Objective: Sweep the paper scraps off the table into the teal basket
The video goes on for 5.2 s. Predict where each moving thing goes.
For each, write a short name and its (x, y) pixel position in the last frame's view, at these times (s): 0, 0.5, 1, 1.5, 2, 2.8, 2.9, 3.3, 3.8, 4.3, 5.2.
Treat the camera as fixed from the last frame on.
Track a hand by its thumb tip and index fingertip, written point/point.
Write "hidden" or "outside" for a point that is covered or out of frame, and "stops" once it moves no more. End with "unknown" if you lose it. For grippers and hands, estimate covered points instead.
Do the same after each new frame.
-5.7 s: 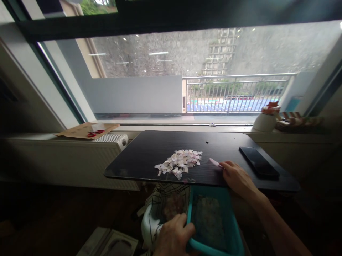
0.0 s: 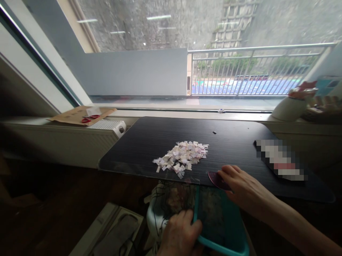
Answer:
teal plastic basket: (218, 218) (228, 222) (229, 222) (228, 225) (227, 224) stops
clear plastic container: (178, 198) (186, 201) stops
translucent pink plastic protractor: (217, 179) (217, 172) (210, 180) (207, 182) (197, 178) (188, 178) (189, 173) (187, 174) (187, 177) (186, 173) (185, 176)
left hand: (199, 247)/(197, 232) (206, 239)/(202, 239) (211, 253)/(203, 236) (207, 252)/(203, 236) (208, 253)/(203, 237) (205, 250)/(200, 234) (205, 251)/(200, 235) (206, 254)/(200, 236) (207, 254)/(200, 236) (204, 254)/(200, 236) (204, 255)/(199, 237)
right hand: (230, 188)/(219, 182) (224, 177)/(219, 176) (217, 182)/(213, 186) (215, 190)/(210, 190) (204, 186)/(199, 186) (195, 181)/(190, 182) (194, 178)/(189, 176) (194, 178)/(189, 178) (193, 180)/(188, 180) (192, 178)/(186, 176) (191, 177)/(186, 178)

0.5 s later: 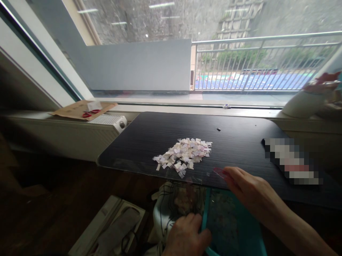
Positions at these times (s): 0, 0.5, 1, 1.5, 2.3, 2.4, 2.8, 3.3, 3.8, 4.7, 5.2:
translucent pink plastic protractor: (220, 172) (213, 181) (209, 183) (199, 178) (189, 178) (190, 172) (188, 173) (189, 176) (187, 172) (187, 175) (186, 176)
left hand: (207, 239)/(202, 239) (211, 254)/(204, 236) (208, 253)/(204, 237) (208, 253)/(203, 237) (205, 251)/(200, 234) (205, 251)/(200, 235) (206, 254)/(201, 236) (207, 255)/(201, 236) (204, 255)/(201, 236) stops
right hand: (228, 177)/(222, 176) (221, 183)/(216, 186) (219, 192)/(212, 191) (206, 187)/(201, 187) (196, 181)/(191, 181) (196, 178)/(190, 176) (196, 178)/(190, 177) (195, 180)/(189, 180) (194, 178)/(187, 175) (193, 177)/(187, 178) (193, 182)/(188, 184)

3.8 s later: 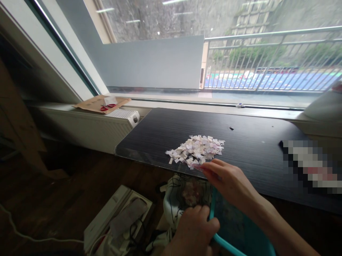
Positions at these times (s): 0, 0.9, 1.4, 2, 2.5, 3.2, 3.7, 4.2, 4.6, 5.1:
translucent pink plastic protractor: (200, 167) (200, 170) (198, 171) (204, 165) (199, 169) (206, 170) (205, 163) (208, 163) (215, 165) (213, 159)
right hand: (207, 173)/(200, 171) (206, 173)/(200, 173) (206, 177)/(201, 179) (210, 169)/(206, 170) (204, 170)/(200, 173) (213, 173)/(208, 175) (210, 165)/(205, 166) (212, 166)/(209, 169) (219, 167)/(215, 169) (220, 164)/(216, 165)

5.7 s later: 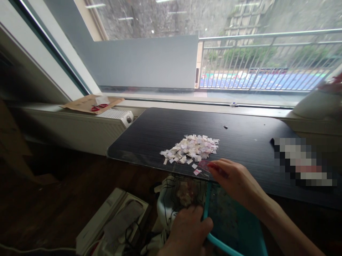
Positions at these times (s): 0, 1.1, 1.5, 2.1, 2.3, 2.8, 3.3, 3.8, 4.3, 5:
teal plastic basket: (232, 219) (201, 207) (198, 204) (200, 204) (200, 203) (206, 208) (226, 218) (202, 206) (223, 217) (225, 218)
clear plastic container: (188, 193) (158, 192) (156, 189) (157, 189) (157, 189) (164, 192) (182, 194) (160, 190) (181, 193) (183, 194)
translucent pink plastic protractor: (206, 166) (205, 171) (200, 164) (205, 176) (198, 166) (197, 160) (202, 166) (208, 170) (194, 158) (193, 159)
left hand: (206, 247)/(205, 230) (175, 227)/(176, 227) (175, 225)/(175, 224) (176, 224)/(176, 224) (175, 225)/(177, 222) (179, 229)/(183, 226) (208, 248)/(200, 236) (176, 227)/(177, 227) (201, 243)/(196, 231) (207, 248)/(201, 232)
right hand: (211, 170)/(207, 172) (212, 174)/(207, 175) (206, 169)/(201, 169) (211, 177)/(206, 181) (207, 170)/(201, 170) (203, 162)/(199, 163) (208, 169)/(203, 171) (213, 173)/(209, 176) (200, 161)/(197, 164) (199, 162)/(195, 164)

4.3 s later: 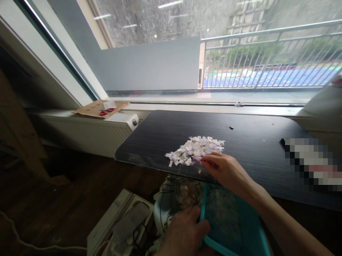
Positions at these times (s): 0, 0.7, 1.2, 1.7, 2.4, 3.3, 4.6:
translucent pink plastic protractor: (199, 160) (198, 161) (198, 165) (198, 172) (208, 160) (220, 162) (238, 177)
left hand: (208, 248)/(203, 235) (215, 252)/(208, 236) (213, 254)/(207, 235) (211, 253)/(208, 236) (214, 253)/(208, 234) (208, 249)/(204, 235) (198, 232)/(199, 229)
right hand: (205, 163)/(202, 166) (204, 164)/(200, 165) (201, 166)/(197, 169) (205, 173)/(201, 176) (213, 166)/(208, 166) (226, 166)/(223, 172) (250, 183)/(245, 186)

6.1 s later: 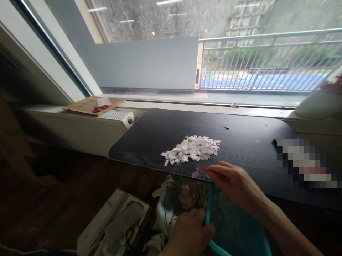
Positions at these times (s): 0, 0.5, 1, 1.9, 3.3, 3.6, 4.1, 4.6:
translucent pink plastic protractor: (204, 169) (193, 161) (192, 161) (190, 164) (188, 162) (192, 174) (188, 163) (188, 161)
left hand: (213, 255)/(206, 236) (207, 236)/(204, 234) (207, 237)/(203, 235) (208, 236)/(203, 233) (211, 252)/(203, 236) (209, 255)/(203, 235) (202, 251)/(200, 232) (204, 251)/(201, 233)
right hand: (210, 173)/(205, 177) (198, 165)/(196, 170) (197, 164)/(194, 167) (194, 167)/(191, 170) (194, 165)/(193, 169) (201, 175)/(199, 183) (192, 165)/(189, 168) (193, 162)/(191, 166)

